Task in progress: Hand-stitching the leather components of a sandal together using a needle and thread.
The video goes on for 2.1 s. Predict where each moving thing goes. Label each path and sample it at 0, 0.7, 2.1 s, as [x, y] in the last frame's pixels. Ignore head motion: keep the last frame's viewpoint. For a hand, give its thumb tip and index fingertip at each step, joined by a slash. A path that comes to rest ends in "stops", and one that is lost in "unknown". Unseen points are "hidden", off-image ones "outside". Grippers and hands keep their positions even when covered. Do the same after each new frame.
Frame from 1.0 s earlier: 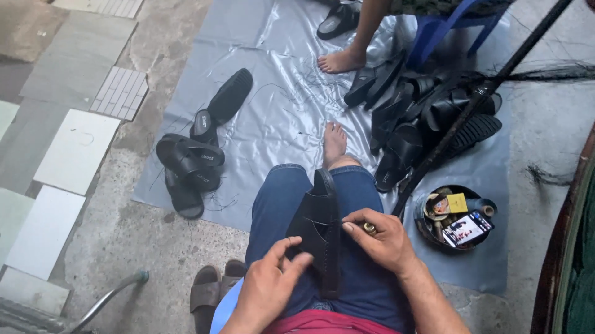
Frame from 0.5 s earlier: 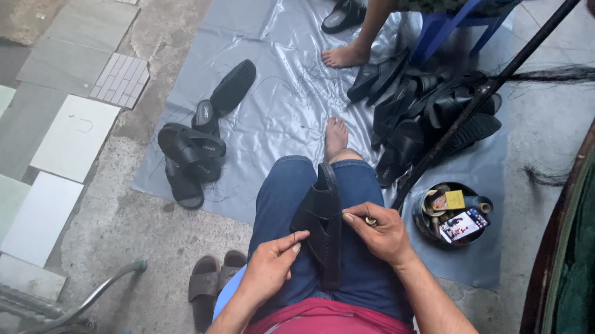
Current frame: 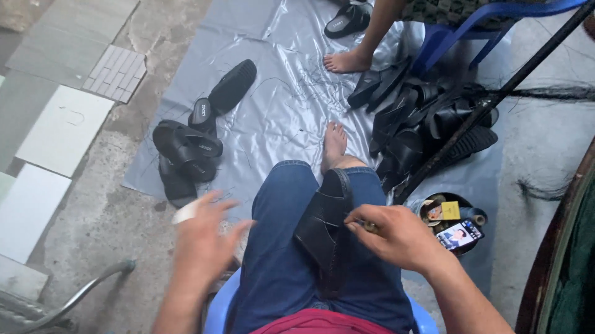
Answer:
black leather sandal: [327, 230] [337, 225] [341, 229]
left hand: [250, 227]/[237, 208] [345, 227]/[345, 183] [357, 225]/[358, 190]
right hand: [351, 228]/[349, 225] [383, 228]/[368, 209] [373, 231]/[362, 214]

